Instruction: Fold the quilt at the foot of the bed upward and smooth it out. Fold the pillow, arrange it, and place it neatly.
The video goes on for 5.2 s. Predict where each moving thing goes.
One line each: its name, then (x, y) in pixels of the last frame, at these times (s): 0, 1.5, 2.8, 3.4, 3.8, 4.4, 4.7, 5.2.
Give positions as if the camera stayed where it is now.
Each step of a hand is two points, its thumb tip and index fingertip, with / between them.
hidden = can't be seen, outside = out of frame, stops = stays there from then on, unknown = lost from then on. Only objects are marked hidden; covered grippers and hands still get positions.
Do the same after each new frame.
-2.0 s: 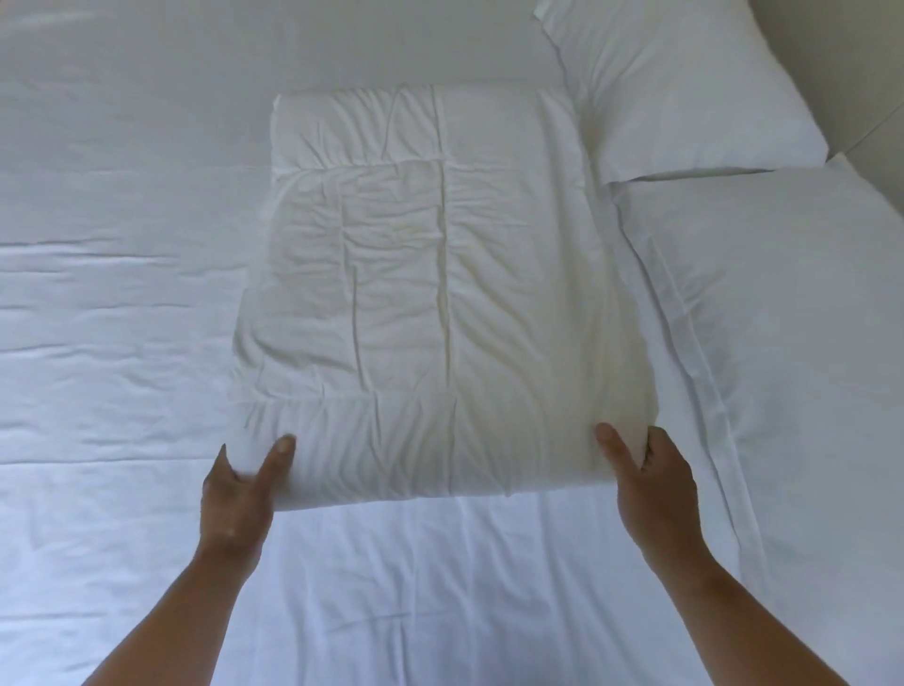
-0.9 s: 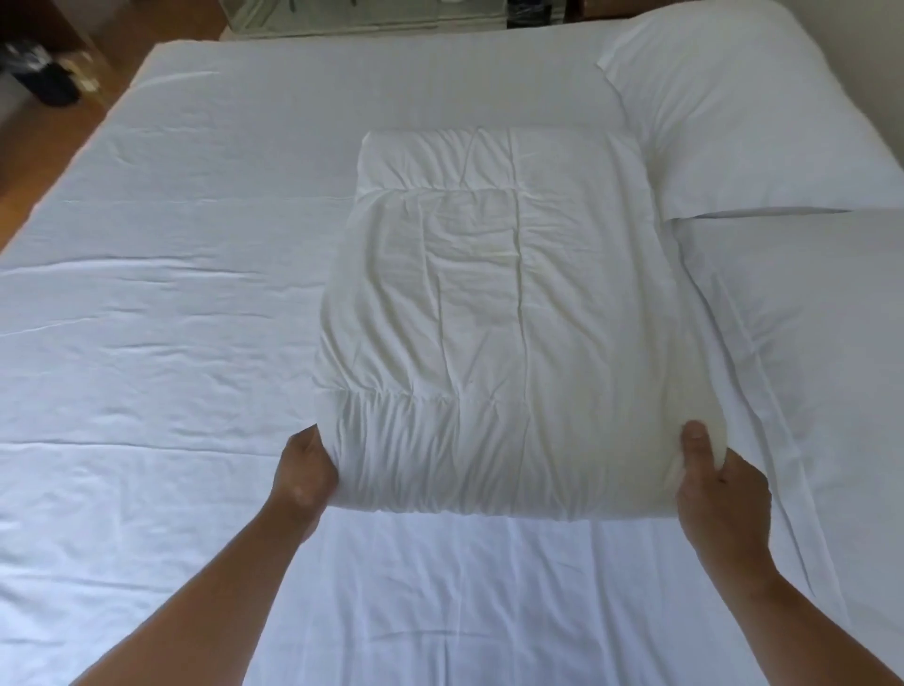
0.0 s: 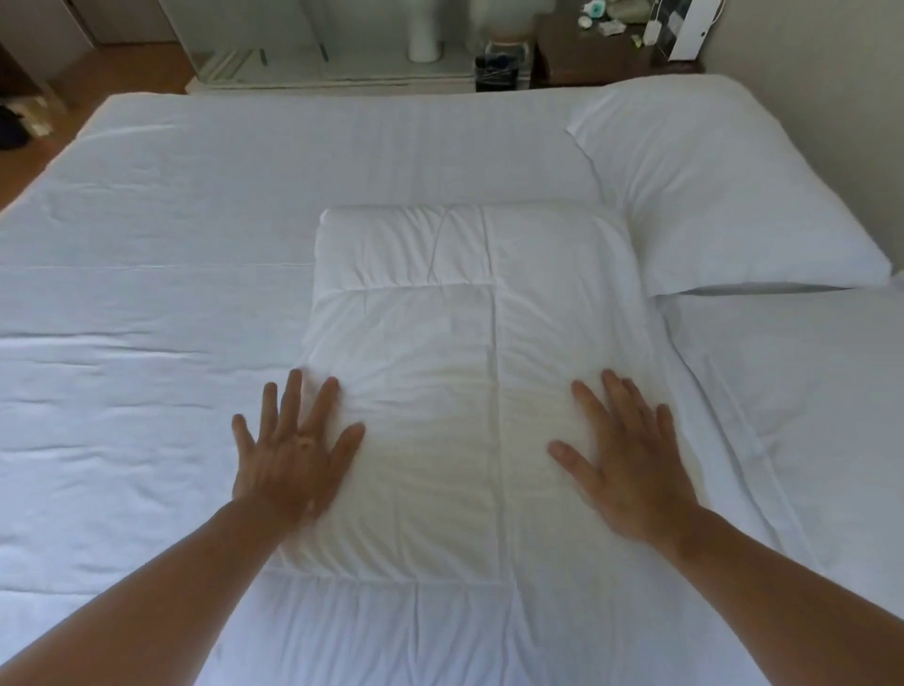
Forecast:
white pillow with flanged edge: (805, 438) (805, 438) outside hidden hidden outside (80, 621) (116, 493)
left hand: (357, 429)/(330, 378) (551, 424)/(510, 375) outside unknown
right hand: (556, 445)/(576, 384) (622, 476)/(628, 421) outside unknown

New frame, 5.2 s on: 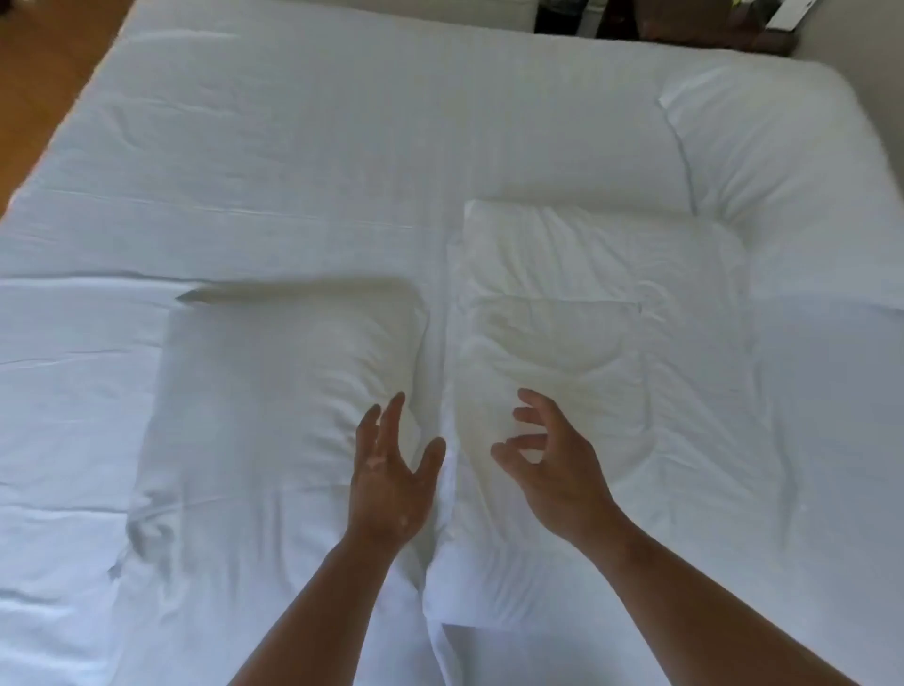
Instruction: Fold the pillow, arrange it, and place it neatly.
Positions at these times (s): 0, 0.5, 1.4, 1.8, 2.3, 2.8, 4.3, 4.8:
white folded quilt: (614, 417) (604, 399) (608, 437) (752, 498) outside (860, 548) (747, 478) (749, 472)
left hand: (440, 437)/(396, 390) (541, 365)/(481, 312) (578, 414)/(525, 381) (750, 486)/(739, 452) outside outside/(875, 500) (859, 388)/(814, 384) (887, 351)/(865, 342)
right hand: (493, 448)/(516, 393) (709, 389)/(738, 369) (786, 453)/(728, 439) outside outside outside outside/(902, 384) outside

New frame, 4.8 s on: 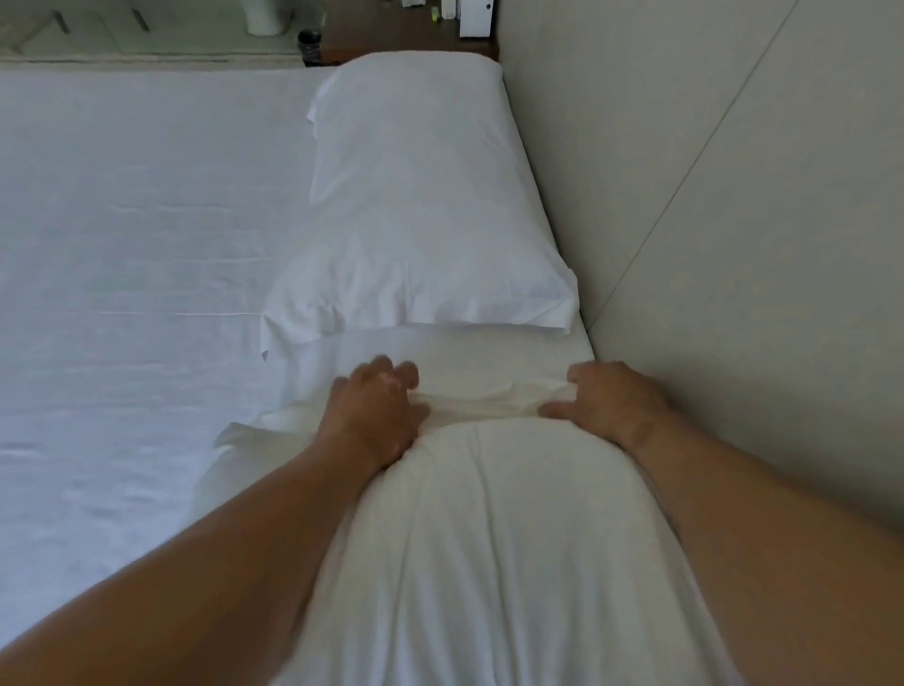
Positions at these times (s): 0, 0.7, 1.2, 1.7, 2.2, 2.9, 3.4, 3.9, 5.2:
white folded quilt: (487, 566) (478, 555) (494, 620) stops
left hand: (435, 396)/(418, 385) (415, 380)/(384, 390) (400, 588)/(403, 466) outside outside unknown
right hand: (535, 404)/(567, 390) (525, 372)/(571, 369) (572, 554)/(611, 454) outside unknown

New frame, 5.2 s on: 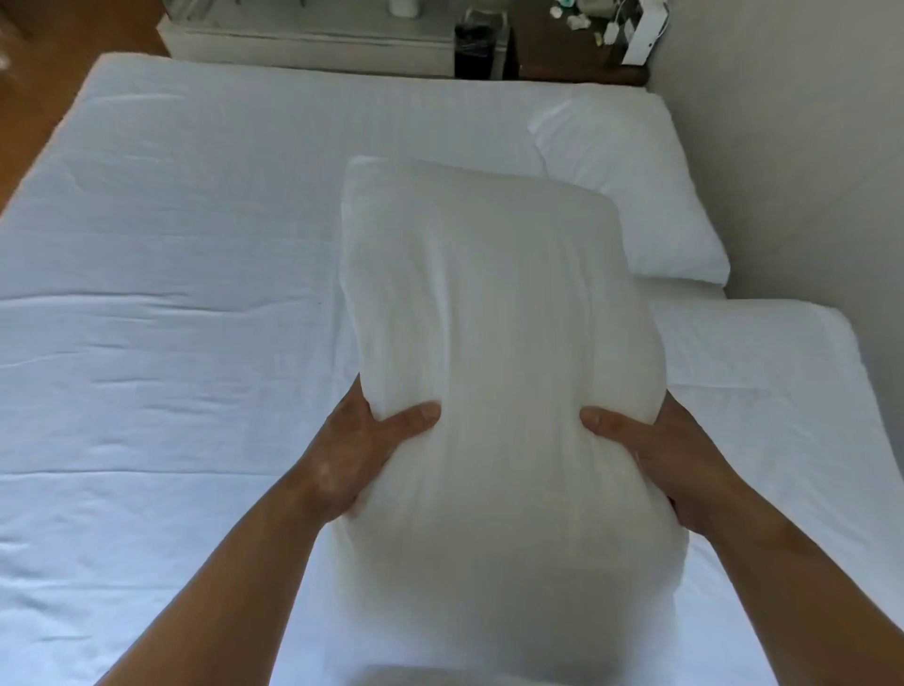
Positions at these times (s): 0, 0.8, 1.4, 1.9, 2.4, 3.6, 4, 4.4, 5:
white pillow with flanged edge: (508, 424) (712, 478) (645, 461) (745, 403) stops
white pillow: (636, 177) (636, 177) (636, 177) (636, 177) (636, 177) (628, 182) (584, 174) (544, 202) (534, 389)
left hand: (440, 409)/(418, 365) (885, 473)/(740, 411) (831, 476)/(711, 431) (840, 426)/(817, 379) (774, 327)/(762, 291) (598, 178)/(599, 169) (530, 165)/(532, 157) (463, 202)/(464, 194) (439, 471)/(434, 470)
right hand: (584, 415)/(595, 372) outside outside (882, 433)/(891, 404) (820, 341)/(834, 315) (691, 164)/(671, 194) (600, 178)/(599, 185) (561, 207)/(560, 212) (558, 484)/(570, 488)

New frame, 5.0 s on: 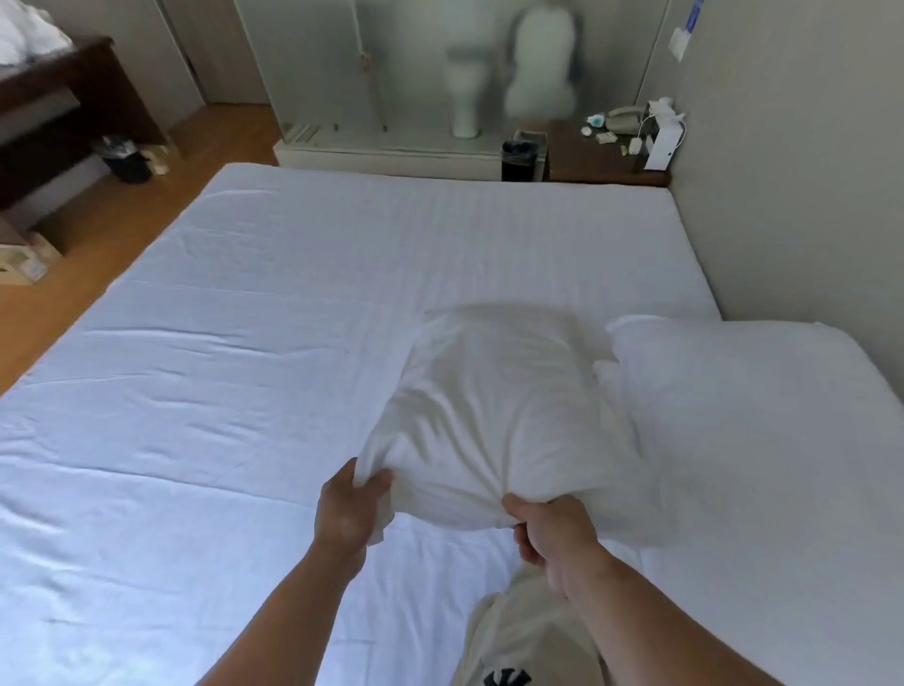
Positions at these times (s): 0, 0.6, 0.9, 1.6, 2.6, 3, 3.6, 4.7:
white pillow: (501, 424) (483, 515) (478, 515) (460, 468) (815, 425) outside outside outside
left hand: (391, 477)/(390, 479) (374, 651)/(356, 631) (409, 509)/(385, 496) (433, 450)/(426, 441) (741, 370)/(674, 282) outside/(884, 373) (846, 478)/(799, 441) outside/(858, 396)
right hand: (504, 510)/(514, 514) (479, 680)/outside (531, 539)/(564, 524) (489, 469)/(506, 456) outside outside outside outside

